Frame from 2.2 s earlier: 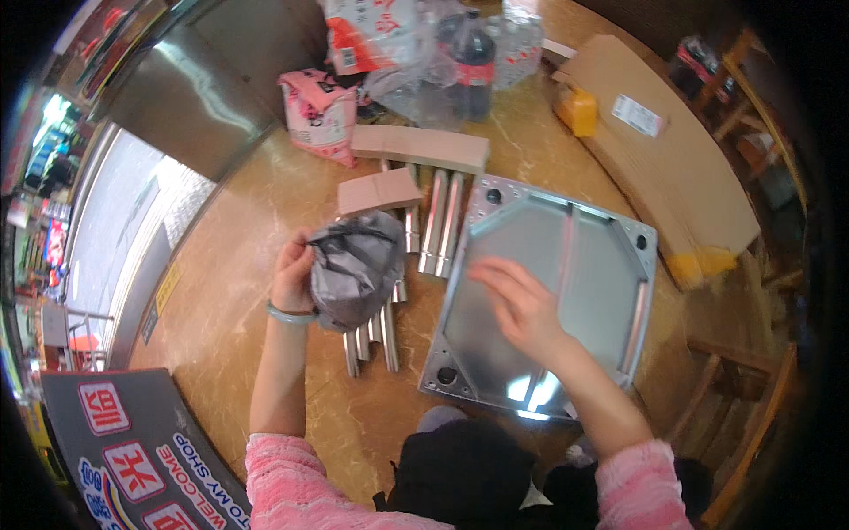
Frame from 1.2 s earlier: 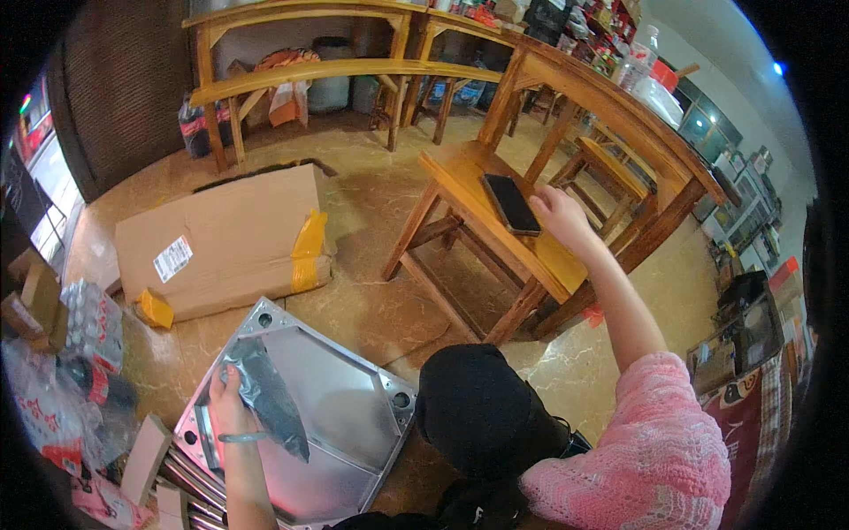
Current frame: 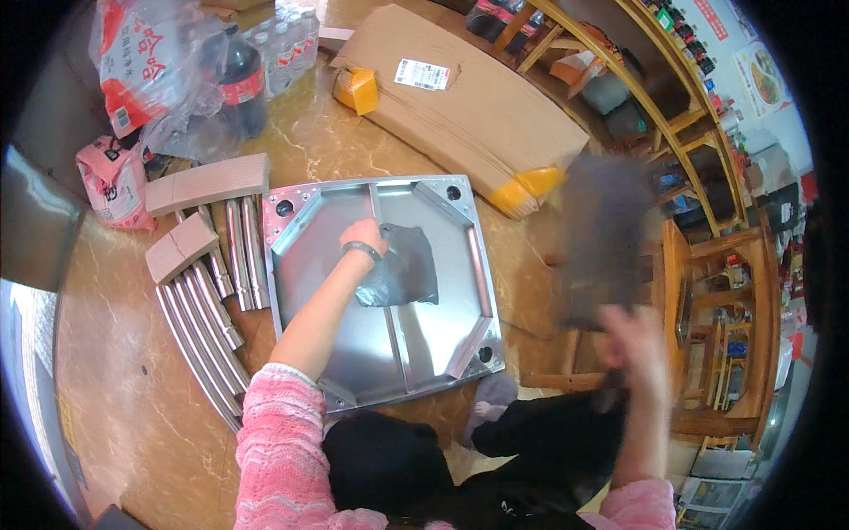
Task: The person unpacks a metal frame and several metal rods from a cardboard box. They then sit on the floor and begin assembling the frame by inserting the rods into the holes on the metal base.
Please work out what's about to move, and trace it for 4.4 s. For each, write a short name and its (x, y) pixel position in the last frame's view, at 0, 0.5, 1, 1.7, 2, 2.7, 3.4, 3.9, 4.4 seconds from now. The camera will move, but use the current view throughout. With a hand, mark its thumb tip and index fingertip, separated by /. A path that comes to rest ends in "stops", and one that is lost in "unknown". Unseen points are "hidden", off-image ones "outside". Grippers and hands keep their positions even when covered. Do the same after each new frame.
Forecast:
gray plastic parts bag: (401, 265) (384, 284) (392, 267) (389, 264) (406, 266) (404, 316) (462, 258) (557, 266) (523, 275)
cleaver: (604, 258) (435, 281) (583, 299) hidden hidden hidden hidden hidden hidden
left hand: (388, 241)/(372, 233) (378, 240)/(378, 242) (368, 267)/(352, 225) (353, 252)/(356, 222) (375, 249)/(370, 235) (370, 319)/(375, 303) (387, 267)/(386, 258) (512, 284)/(509, 270) (491, 279)/(490, 267)
right hand: (622, 321)/(624, 331) (452, 296)/(463, 314) (598, 366)/(596, 359) (767, 406)/(768, 404) (721, 294)/(718, 277) (410, 280)/(406, 279) (515, 249)/(512, 243) (591, 251)/(591, 243) (541, 252)/(546, 251)

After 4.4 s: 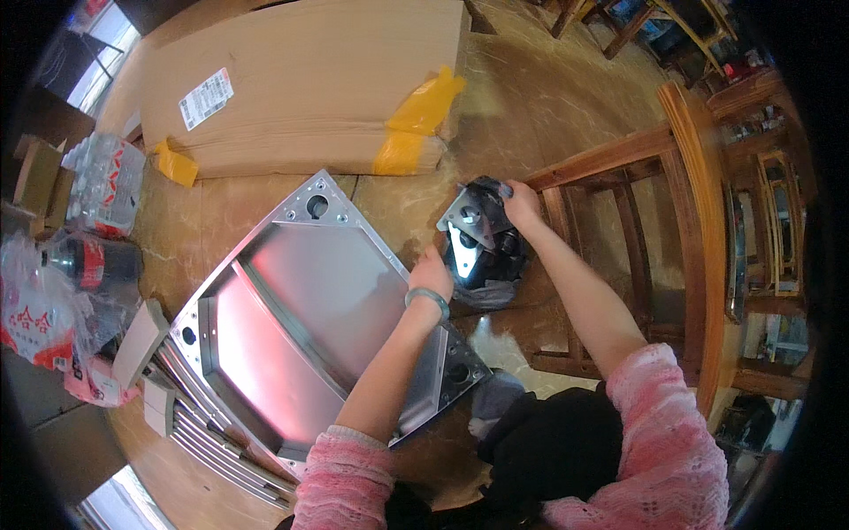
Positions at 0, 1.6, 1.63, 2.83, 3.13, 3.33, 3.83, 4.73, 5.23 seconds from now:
gray plastic parts bag: (484, 244) (456, 229) (457, 229) (451, 226) (438, 246) stops
triangular metal corner bracket: hidden hidden hidden (433, 195) (306, 396) (309, 479) (307, 474) (316, 472) (317, 470)
left hand: (443, 271)/(435, 255) (393, 199)/(390, 204) (394, 202)/(392, 207) (327, 473)/(321, 470) (317, 476)/(311, 472) (316, 480)/(312, 474) (328, 476)/(318, 473) (332, 479)/(310, 475) (329, 471)/(302, 470)
right hand: (501, 191)/(508, 183) (516, 192)/(511, 198) (518, 193)/(514, 202) (446, 184)/(450, 173) (316, 372)/(311, 369) (309, 454)/(302, 446) (314, 457)/(317, 453) (343, 457)/(336, 449) (332, 454)/(329, 441)

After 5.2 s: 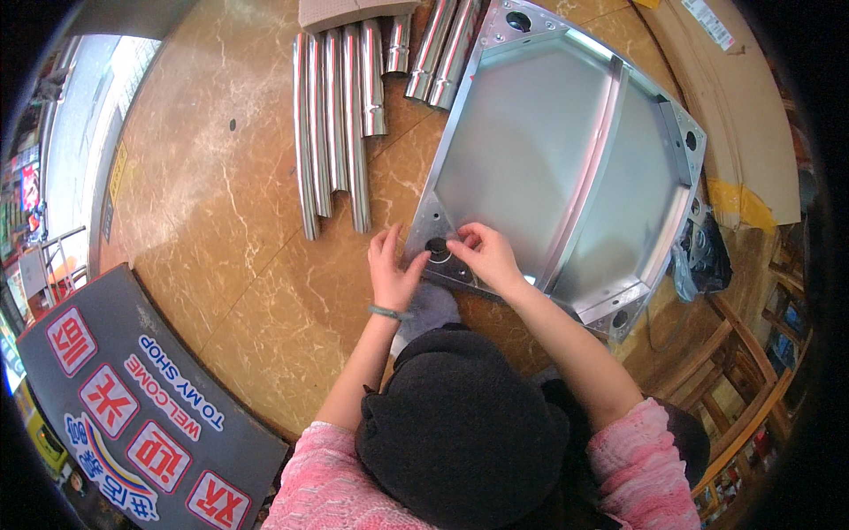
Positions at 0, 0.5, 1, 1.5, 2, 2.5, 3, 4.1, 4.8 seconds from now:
short cardboard block: (353, 11) (353, 11) (353, 11) (353, 11) (353, 11) (353, 11) outside outside outside
left hand: (422, 258)/(400, 226) (425, 248)/(413, 228) (422, 249)/(411, 227) (420, 247)/(409, 224) (422, 246)/(407, 227) (378, 52)/(380, 49) outside (312, 104)/(286, 86) (381, 5)/outside
right hand: (453, 249)/(461, 236) (441, 224)/(455, 227) (443, 225)/(457, 230) (434, 226)/(456, 231) (442, 235)/(459, 236) (498, 152)/(500, 147) outside (623, 211)/(634, 189) (721, 281)/(729, 258)

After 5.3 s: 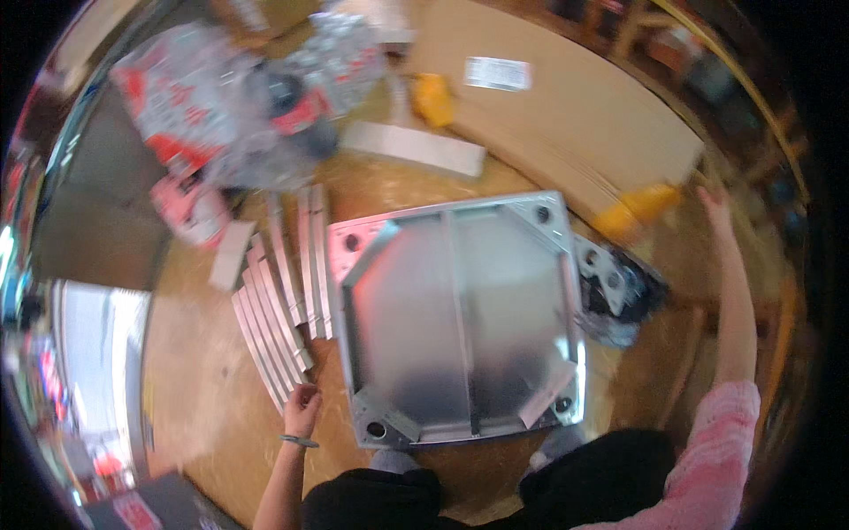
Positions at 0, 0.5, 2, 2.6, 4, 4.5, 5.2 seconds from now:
large flat cardboard box: (554, 113) (554, 113) (556, 115) (566, 125) (539, 103) stops
left hand: (317, 395)/(314, 389) (341, 450)/(334, 442) (354, 421)/(342, 416) (399, 330)/(392, 297) (266, 388)/(257, 382) (285, 374)/(279, 372) (287, 378)/(281, 373)
right hand: (701, 186)/(705, 186) (691, 143)/(683, 143) (695, 131)/(694, 133) (675, 245)/(669, 227) (475, 311)/(476, 304) (334, 351)/(336, 348) (313, 365)/(325, 343)

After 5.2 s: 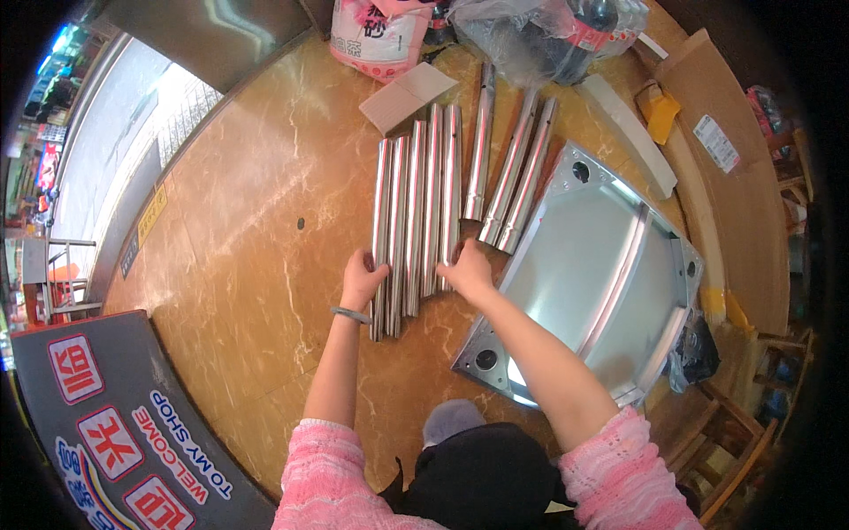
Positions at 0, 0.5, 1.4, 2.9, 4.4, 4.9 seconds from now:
steel tube with collar: (451, 195) (450, 218) (453, 231) (449, 217) (449, 217) (448, 210)
plain steel tube: (381, 236) (382, 240) (385, 262) (397, 269) (369, 261) (362, 258)
plain steel tube: (397, 236) (397, 236) (399, 257) (422, 263) (388, 255) (383, 256)
plain steel tube: (414, 219) (414, 219) (413, 228) (496, 238) (400, 254) (400, 254)
plain steel tube: (432, 199) (432, 199) (432, 199) (432, 199) (425, 205) (419, 249)
left hand: (386, 266)/(375, 257) (392, 262)/(388, 257) (391, 271)/(406, 271) (438, 344)/(442, 315) (385, 290)/(373, 273) (380, 295)/(362, 272)
right hand: (439, 268)/(462, 250) (437, 274)/(445, 266) (433, 288)/(432, 279) (451, 343)/(458, 318) (428, 285)/(437, 255) (451, 288)/(469, 260)

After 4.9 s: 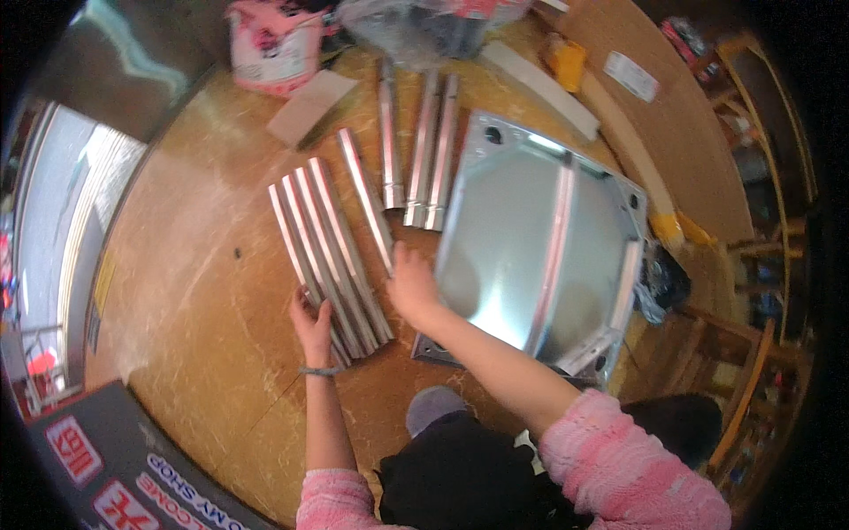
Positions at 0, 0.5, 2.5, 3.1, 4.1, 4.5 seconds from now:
steel tube with collar: (370, 205) (380, 220) (530, 298) (527, 324) (356, 267) (344, 260)
left hand: (327, 305)/(306, 286) (326, 308)/(304, 294) (456, 363)/(457, 300) (529, 387)/(511, 320) (361, 249)/(322, 219) (349, 230)/(319, 202)
right hand: (393, 280)/(403, 248) (396, 285)/(396, 271) (609, 251)/(606, 256) (563, 271)/(556, 273) (537, 282)/(532, 272) (642, 316)/(647, 319)

